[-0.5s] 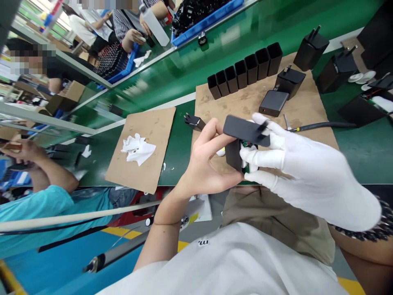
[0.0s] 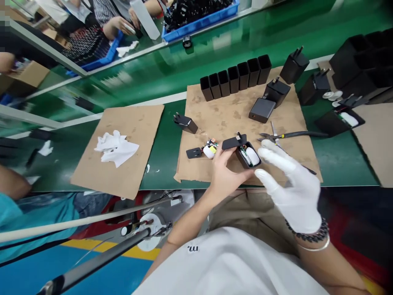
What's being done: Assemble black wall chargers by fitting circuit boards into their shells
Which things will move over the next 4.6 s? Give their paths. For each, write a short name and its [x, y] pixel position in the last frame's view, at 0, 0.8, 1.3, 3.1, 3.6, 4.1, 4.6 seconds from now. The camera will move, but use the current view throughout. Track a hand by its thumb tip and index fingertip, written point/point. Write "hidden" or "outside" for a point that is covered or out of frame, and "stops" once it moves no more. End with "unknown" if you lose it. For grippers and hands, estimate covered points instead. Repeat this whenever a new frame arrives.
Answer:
black charger shell: [247, 157] [231, 150] [242, 158] hidden [253, 154] [250, 160] [249, 161]
left hand: [258, 167]/[245, 147] [235, 156]/[245, 142] [246, 162]/[242, 144] [229, 165]/[227, 156] [248, 155]/[254, 140] [251, 164]/[252, 150] [244, 155]/[245, 154]
right hand: [257, 172]/[261, 150] [251, 160]/[263, 132] [253, 166]/[250, 147] unknown

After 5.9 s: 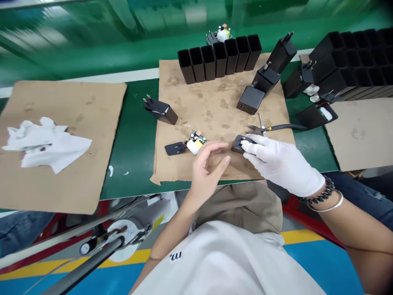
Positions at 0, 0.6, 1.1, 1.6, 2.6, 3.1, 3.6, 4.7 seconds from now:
black charger shell: [243, 145] [251, 136] [254, 126] [247, 120] [233, 134] [238, 125] [248, 91] [225, 21]
circuit board with plug cap: [222, 34] [222, 34] [222, 34] [222, 34] [144, 12] [208, 91] [210, 105] [207, 100]
black wall charger: [162, 111] [162, 111] [162, 111] [159, 100] [174, 94] stops
left hand: [229, 156]/[228, 147] [224, 146]/[226, 141] [181, 131]/[182, 128] [159, 50]/[155, 46] [157, 26]/outside [216, 105]/[221, 70] [209, 116]/[214, 98] [193, 82]/[184, 49]
right hand: [248, 151]/[237, 145] [261, 129]/[244, 131] [266, 124]/[242, 125] [252, 119]/[251, 111] [232, 134]/[232, 129] [235, 110]/[244, 117] [260, 71]/[231, 81] [213, 123]/[198, 116]

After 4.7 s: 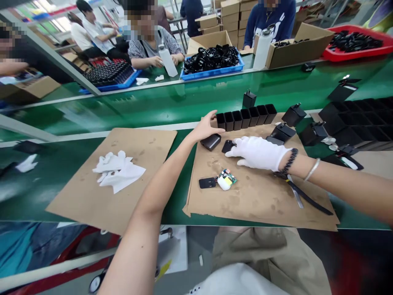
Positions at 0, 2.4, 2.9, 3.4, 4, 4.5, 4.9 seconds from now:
black charger shell: [221, 122] [310, 202] [314, 205] [303, 198] [281, 183] [270, 193] [271, 192]
circuit board with plug cap: [236, 147] [347, 224] [344, 226] [321, 207] [299, 188] [278, 191] [276, 189]
left hand: [223, 132]/[219, 113] [325, 235]/[323, 221] [332, 248]/[332, 228] [317, 236]/[309, 218] [288, 206]/[277, 195] [269, 200]/[271, 196] [275, 201]/[277, 198]
right hand: [239, 164]/[226, 157] [280, 222]/[326, 207] [300, 218]/[337, 184] unknown

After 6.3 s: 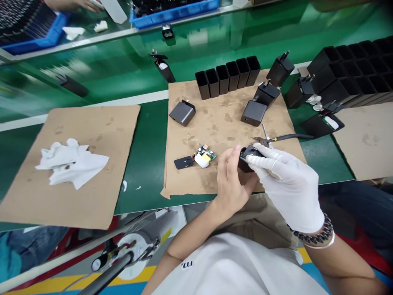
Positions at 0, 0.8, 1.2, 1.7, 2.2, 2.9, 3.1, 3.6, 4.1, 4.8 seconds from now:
black charger shell: [247, 159] [244, 161] [246, 163] [246, 164] [248, 166] [258, 133] [256, 130] outside [210, 48] [210, 48]
black charger shell: [254, 70] [254, 70] [254, 70] [254, 70] [254, 70] [254, 70] [254, 70] [254, 70] [254, 70] [237, 113]
left hand: [261, 172]/[239, 144] [248, 171]/[233, 146] [225, 178]/[205, 163] [236, 162]/[240, 152] [237, 164]/[239, 152] [229, 166]/[230, 158] [230, 167]/[231, 158] [233, 170]/[239, 166] [234, 172]/[241, 168] [215, 166]/[202, 145]
right hand: [254, 162]/[246, 157] [245, 165]/[238, 156] [250, 169]/[239, 163] [244, 170]/[239, 155] [260, 179]/[260, 146] [269, 134]/[255, 132] [267, 131]/[260, 128] [257, 20]/outside [252, 46]/[252, 28] [247, 108]/[221, 104]

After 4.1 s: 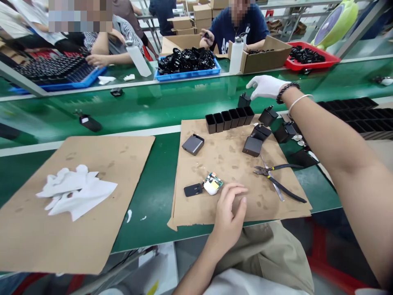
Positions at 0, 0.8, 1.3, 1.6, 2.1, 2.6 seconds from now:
black charger shell: [249, 116] [243, 148] [247, 175] [251, 198] [251, 198] [260, 202]
circuit board with plug cap: [213, 184] [213, 184] [210, 189] [209, 176] [277, 168] [293, 210]
left hand: [242, 198]/[248, 194] [221, 193]/[210, 172] [184, 212]/[183, 207] [209, 207]/[208, 198] [249, 204]/[233, 165] [262, 216]/[265, 182]
right hand: [247, 101]/[246, 90] [248, 144]/[229, 141] [220, 192]/[208, 202] [210, 182]/[196, 181] [286, 158]/[274, 150] [282, 223]/[305, 220]

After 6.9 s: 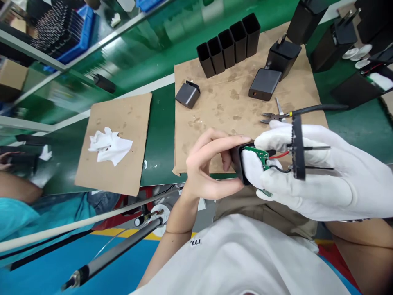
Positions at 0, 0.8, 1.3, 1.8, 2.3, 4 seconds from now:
black charger shell: [241, 162] [238, 152] [219, 141] [226, 143] [231, 139] [251, 136]
circuit board with plug cap: hidden [240, 153] [232, 144] [230, 138] hidden hidden
left hand: [247, 171]/[246, 140] [245, 168]/[234, 144] [221, 151]/[233, 135] [231, 150]/[227, 134] [233, 152]/[229, 145] unknown

